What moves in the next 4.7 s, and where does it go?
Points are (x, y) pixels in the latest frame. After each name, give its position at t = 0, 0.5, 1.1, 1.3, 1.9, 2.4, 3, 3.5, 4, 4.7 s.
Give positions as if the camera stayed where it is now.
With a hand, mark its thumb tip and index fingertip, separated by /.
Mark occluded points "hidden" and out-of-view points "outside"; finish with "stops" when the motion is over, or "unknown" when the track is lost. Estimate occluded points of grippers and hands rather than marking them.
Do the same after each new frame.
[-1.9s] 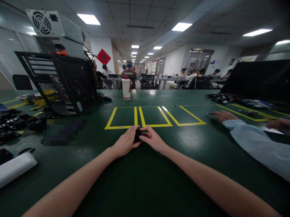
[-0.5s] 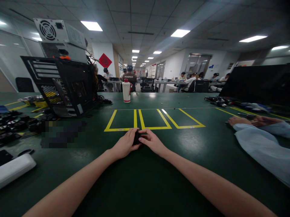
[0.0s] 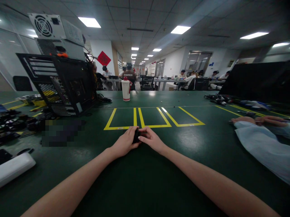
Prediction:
black computer mouse: (136, 136) (137, 136) (137, 136) (136, 135) (137, 136) (136, 136) (137, 136) (136, 136) (136, 136) (134, 141)
left hand: (139, 142)/(140, 129) (139, 143)/(140, 128) (138, 143)/(140, 129) (139, 142)/(140, 128) (139, 143)/(140, 129) (139, 143)/(140, 129) (140, 143)/(140, 128) (139, 143)/(140, 129) (139, 143)/(140, 128) (136, 148)/(137, 132)

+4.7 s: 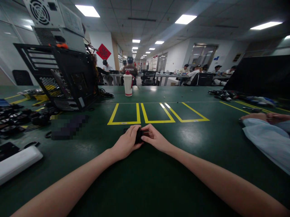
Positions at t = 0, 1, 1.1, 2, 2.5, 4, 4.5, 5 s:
black computer mouse: (139, 136) (138, 136) (139, 136) (136, 134) (132, 132) hidden hidden hidden
black plastic mouse cover: hidden hidden hidden (146, 134) (152, 131) hidden hidden hidden
left hand: (141, 143)/(142, 127) (141, 143)/(142, 127) (141, 143)/(142, 127) (140, 140)/(139, 126) (140, 137)/(135, 126) unknown
right hand: (143, 138)/(141, 130) (143, 139)/(141, 131) (143, 138)/(141, 130) (142, 139)/(141, 130) (150, 133)/(149, 127) (125, 179)/(123, 159) (141, 159)/(138, 153) (139, 150)/(136, 149)

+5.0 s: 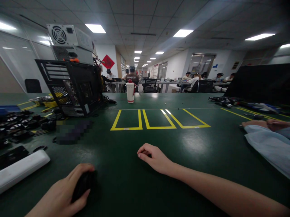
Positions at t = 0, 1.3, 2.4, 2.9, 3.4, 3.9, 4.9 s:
black computer mouse: (84, 184) (143, 139) stops
left hand: (93, 183)/(99, 166) (146, 147)/(146, 130) stops
right hand: (140, 155)/(138, 154) (146, 137)/(145, 134) (146, 143)/(146, 135) (146, 142)/(145, 135) (146, 140)/(145, 135) stops

